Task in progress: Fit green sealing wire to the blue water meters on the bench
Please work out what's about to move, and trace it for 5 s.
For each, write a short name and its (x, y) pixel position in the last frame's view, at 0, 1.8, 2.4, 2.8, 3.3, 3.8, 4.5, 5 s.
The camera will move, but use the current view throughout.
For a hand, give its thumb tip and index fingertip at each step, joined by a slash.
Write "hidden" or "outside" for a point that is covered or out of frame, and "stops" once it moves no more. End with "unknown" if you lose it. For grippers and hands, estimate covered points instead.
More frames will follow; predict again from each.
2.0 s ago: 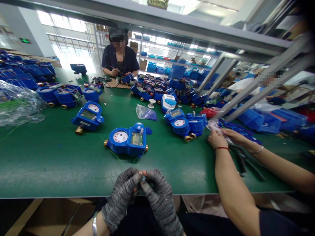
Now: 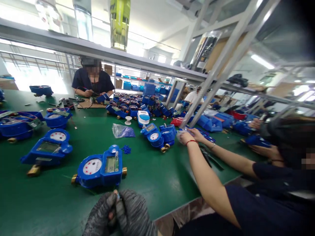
blue water meter: (100, 170) (100, 170) (100, 170) (100, 170) (100, 170) (90, 181) (79, 173) (77, 174)
green sealing wire: (115, 188) (113, 191) (111, 189) (114, 186) (114, 184) (3, 203) outside (0, 211)
small blue-grey plastic seal: (118, 195) (113, 197) (112, 196) (115, 192) (115, 189) (88, 201) (22, 229) (64, 229)
left hand: (115, 192)/(112, 213) (113, 197)/(111, 203) (113, 192)/(112, 199) (116, 189)/(115, 191) (116, 185)/(115, 193) (71, 208)/(67, 195) (5, 213)/(36, 191) outside/(61, 207)
right hand: (132, 178)/(128, 180) (114, 194)/(113, 189) (121, 182)/(118, 185) (118, 187)/(113, 200) (119, 185)/(114, 201) (101, 177)/(101, 160) (84, 192)/(96, 167) (72, 229)/(65, 217)

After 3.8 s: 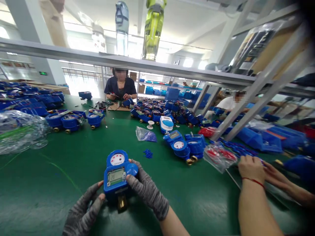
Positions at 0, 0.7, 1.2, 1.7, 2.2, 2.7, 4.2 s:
blue water meter: (118, 176) (110, 166) stops
green sealing wire: (66, 176) (33, 189) (67, 180) (86, 211) (130, 196) (122, 210) (113, 194)
small blue-grey plastic seal: (117, 193) (75, 199) (101, 210) (127, 213) (151, 216) hidden hidden
left hand: (105, 195)/(101, 183) (68, 183)/(83, 173) (92, 214)/(99, 191) outside/(96, 226) (60, 199)/(56, 189) (108, 220)/(111, 218) (70, 199)/(72, 195)
right hand: (129, 174)/(129, 159) (115, 184)/(126, 165) (107, 213)/(103, 200) outside/(114, 223) (152, 200)/(150, 198) (129, 210)/(130, 215) (132, 185)/(134, 191)

